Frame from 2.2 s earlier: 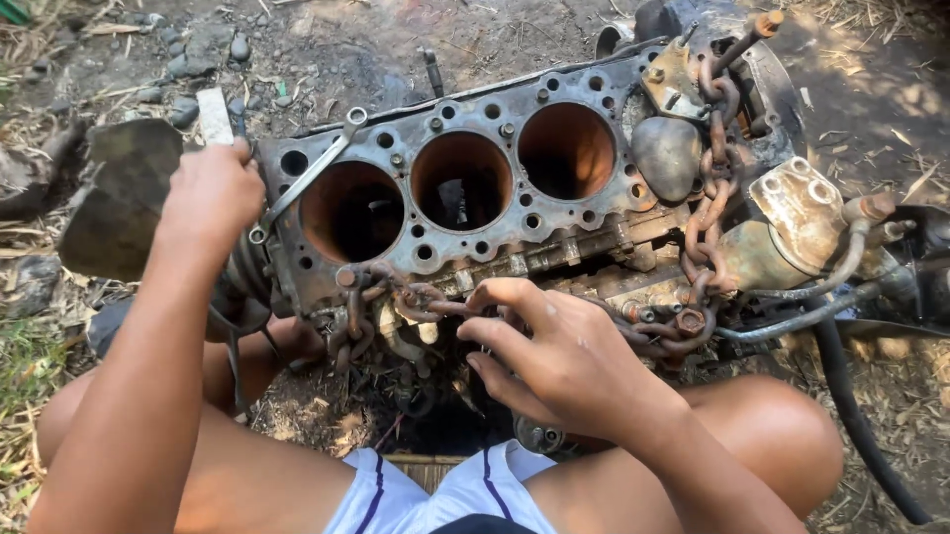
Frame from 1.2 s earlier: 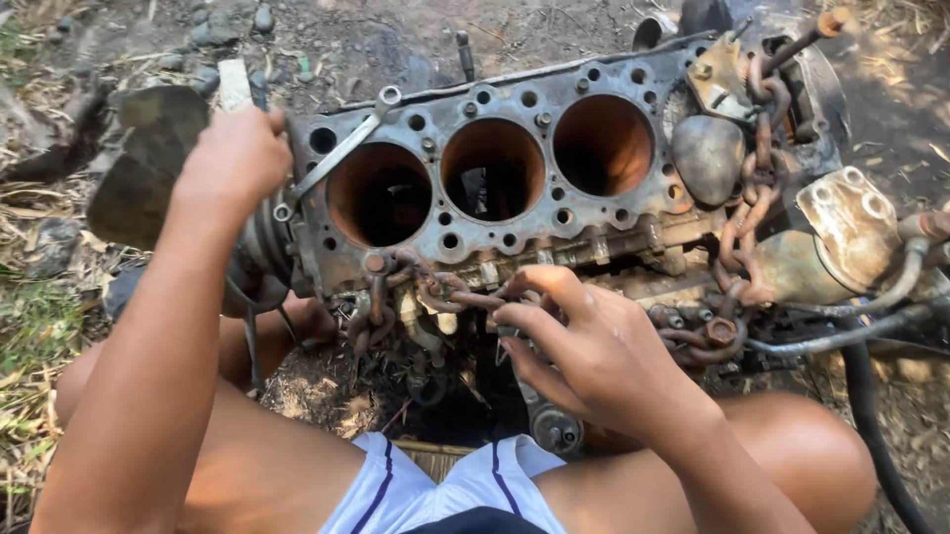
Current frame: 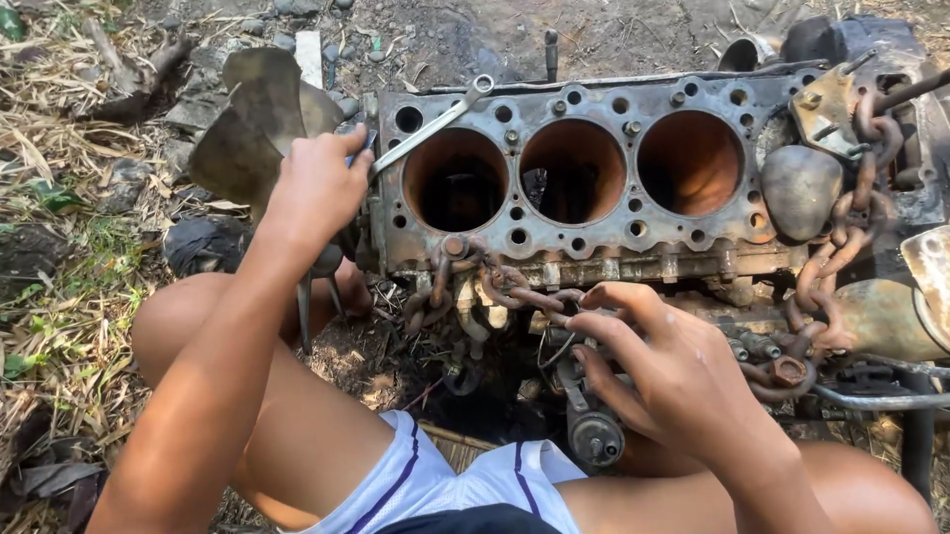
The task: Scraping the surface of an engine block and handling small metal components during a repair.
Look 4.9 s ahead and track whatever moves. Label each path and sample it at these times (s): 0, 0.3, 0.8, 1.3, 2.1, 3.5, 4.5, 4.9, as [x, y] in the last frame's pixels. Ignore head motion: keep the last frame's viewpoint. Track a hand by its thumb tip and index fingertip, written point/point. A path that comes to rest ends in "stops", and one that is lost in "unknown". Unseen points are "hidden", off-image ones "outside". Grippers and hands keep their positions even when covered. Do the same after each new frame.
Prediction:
silver double-ended ring wrench: [427, 131] [427, 131] [427, 131] [427, 131] [427, 131] [442, 136] [593, 108] [599, 101]
blue-bladed scraper with wooden handle: [350, 136] [352, 115] hidden hidden hidden [361, 158] [507, 81] [478, 78]
left hand: [361, 158]/[359, 134] [359, 147]/[358, 140] [360, 132]/[372, 127] [353, 164]/[366, 152] [344, 138]/[342, 129] [365, 173]/[374, 108] [517, 107]/[531, 39] [505, 82]/[514, 17]
right hand: [588, 350]/[583, 320] [584, 349]/[574, 318] [577, 348]/[568, 314] [572, 345]/[563, 315] [571, 341]/[567, 308] [570, 341]/[567, 311] [580, 363]/[577, 326] [578, 363]/[575, 327]

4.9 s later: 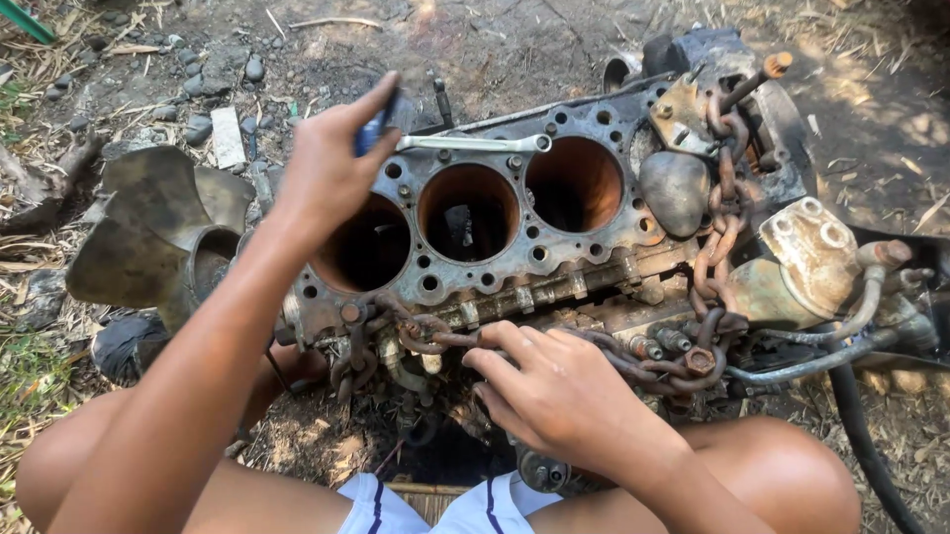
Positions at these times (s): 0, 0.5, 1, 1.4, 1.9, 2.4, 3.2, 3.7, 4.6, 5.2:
blue-bladed scraper with wooden handle: [371, 131] [250, 290] [258, 233] [261, 237] [263, 230] [261, 209] hidden hidden hidden [229, 265]
left hand: [397, 132]/[394, 74] [260, 295]/[262, 271] [268, 277]/[270, 248] [275, 288]/[271, 248] [276, 269]/[269, 227] [264, 242]/[270, 226] [262, 231]/[274, 232] [251, 249]/[265, 224] [261, 203]/[273, 194] [230, 214]/[211, 174]
right hand: [487, 388]/[477, 354] [478, 392]/[466, 354] [472, 388]/[461, 351] [467, 383]/[461, 351] [467, 383]/[462, 354] [465, 384]/[462, 356] [465, 384]/[461, 352] [462, 383]/[459, 355] [470, 372]/[463, 346] [478, 397]/[471, 365]

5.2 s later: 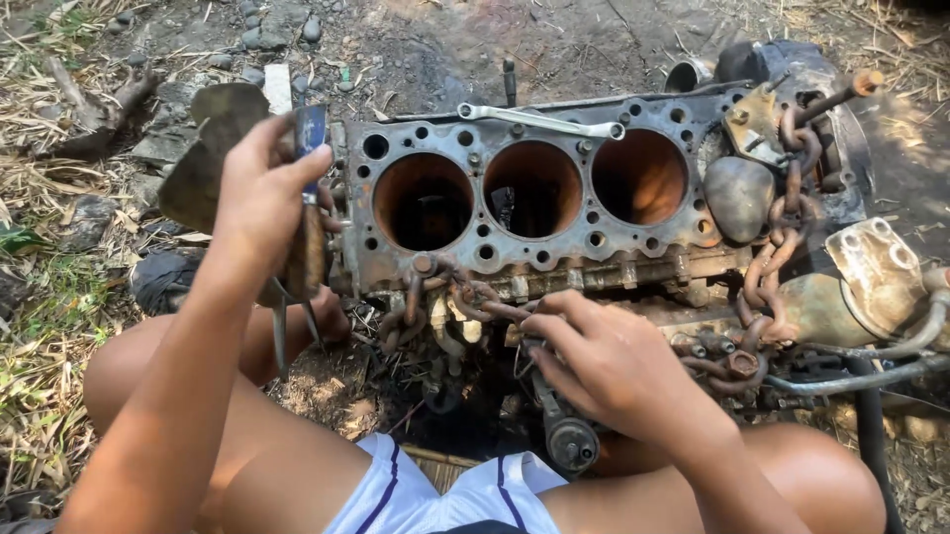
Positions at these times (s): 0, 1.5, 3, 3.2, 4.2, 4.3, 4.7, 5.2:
blue-bladed scraper with wooden handle: [309, 200] [380, 219] [389, 213] [390, 216] [388, 216] [386, 211] [386, 194] [375, 194]
left hand: [323, 150]/[304, 111] [371, 196]/[386, 183] [381, 200]/[384, 204] [380, 201]/[386, 202] [378, 204]/[379, 228] [379, 201]/[377, 224] [375, 183]/[379, 201] [368, 183]/[367, 208]
right hand: [539, 353]/[537, 322] [356, 252]/[371, 198] [384, 270]/[394, 232] [385, 265]/[395, 224] [389, 260]/[382, 220] [387, 259]/[385, 219] [381, 241]/[390, 211] [362, 241]/[366, 194]

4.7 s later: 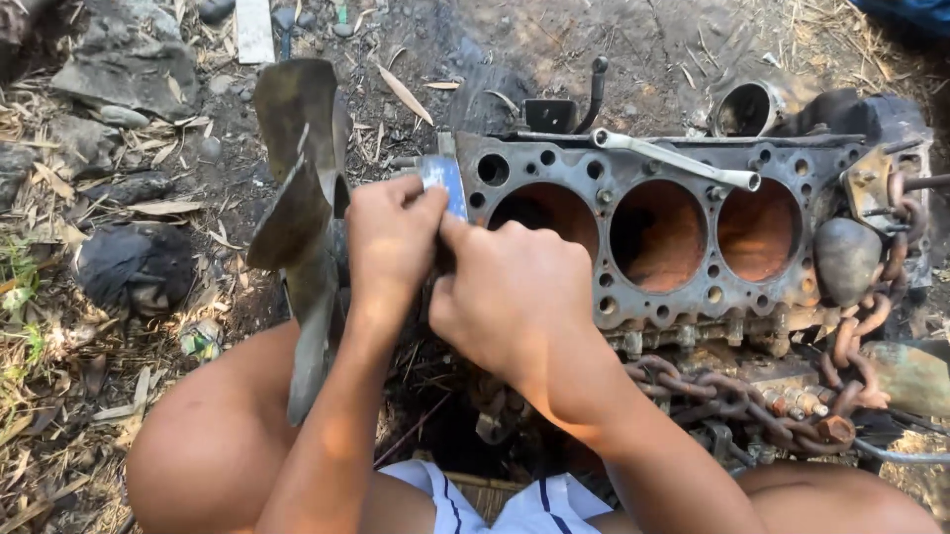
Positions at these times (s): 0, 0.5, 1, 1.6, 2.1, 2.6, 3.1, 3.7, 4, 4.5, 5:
blue-bladed scraper with wooden handle: [451, 217] [445, 220] [542, 129] [604, 128] [451, 87] [404, 111] [427, 129] [431, 144] [427, 152] [418, 139] [420, 129]
left hand: [431, 197]/[430, 217] [425, 199]/[417, 226] [418, 262]/[410, 262] [437, 303]/[411, 250] [434, 296]/[406, 256] [430, 301]/[402, 256] [432, 295]/[400, 252] [428, 293]/[400, 252] [425, 294]/[397, 253] [435, 297]/[404, 253] [435, 305]/[406, 255]
right hand: [461, 286]/[458, 240] [450, 293]/[441, 225] [551, 177]/[580, 131] [608, 82]/[613, 30] outside [321, 13]/[345, 23] outside/[379, 56] [344, 42]/[355, 56] [347, 32]/[359, 60] [336, 50]/[349, 40] [347, 42]/[356, 29]

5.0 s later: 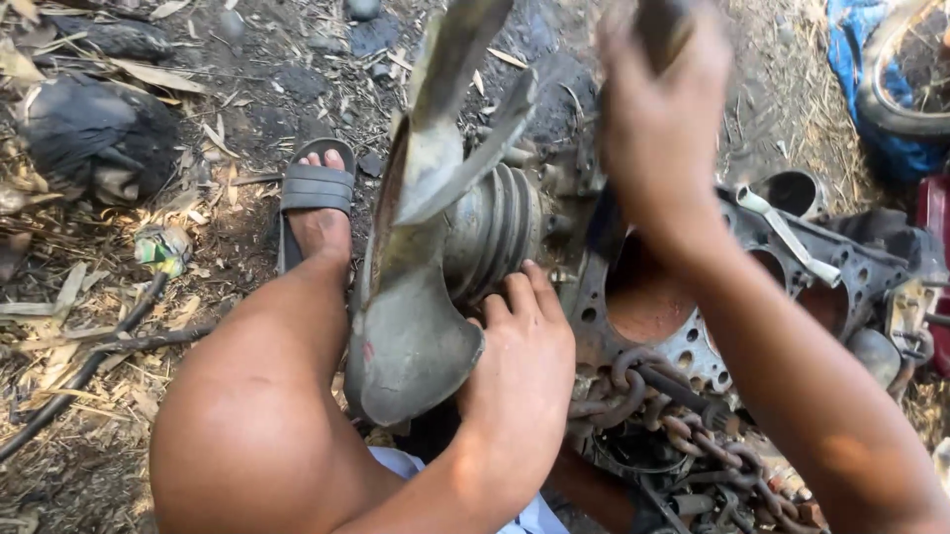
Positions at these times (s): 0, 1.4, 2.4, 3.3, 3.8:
blue-bladed scraper with wooden handle: [626, 148] [640, 132] [662, 150] [601, 123] [563, 92]
right hand: [607, 29]/[620, 21] outside [697, 49]/[676, 95] [565, 23]/[569, 39] [522, 56]/[534, 60]

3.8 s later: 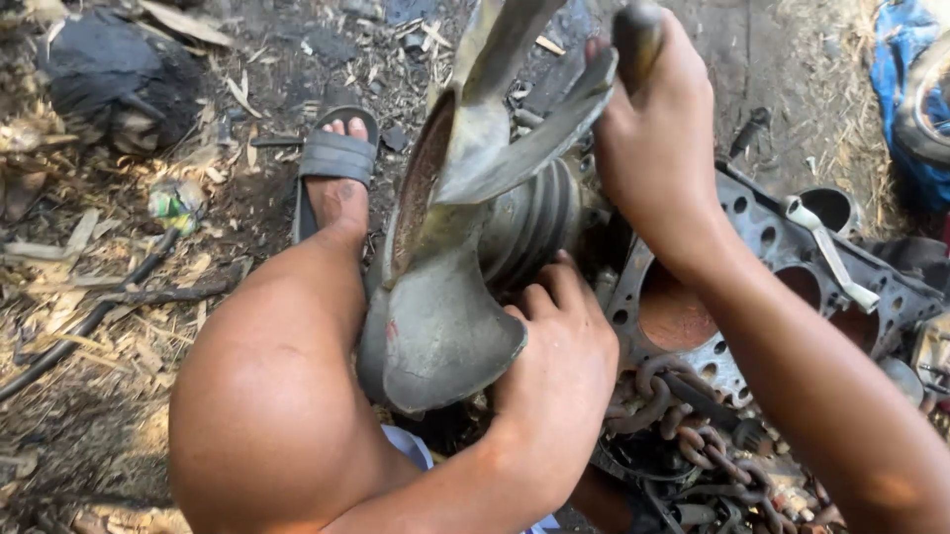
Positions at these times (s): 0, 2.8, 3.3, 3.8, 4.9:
blue-bladed scraper with wooden handle: [631, 89] hidden hidden outside [896, 528]

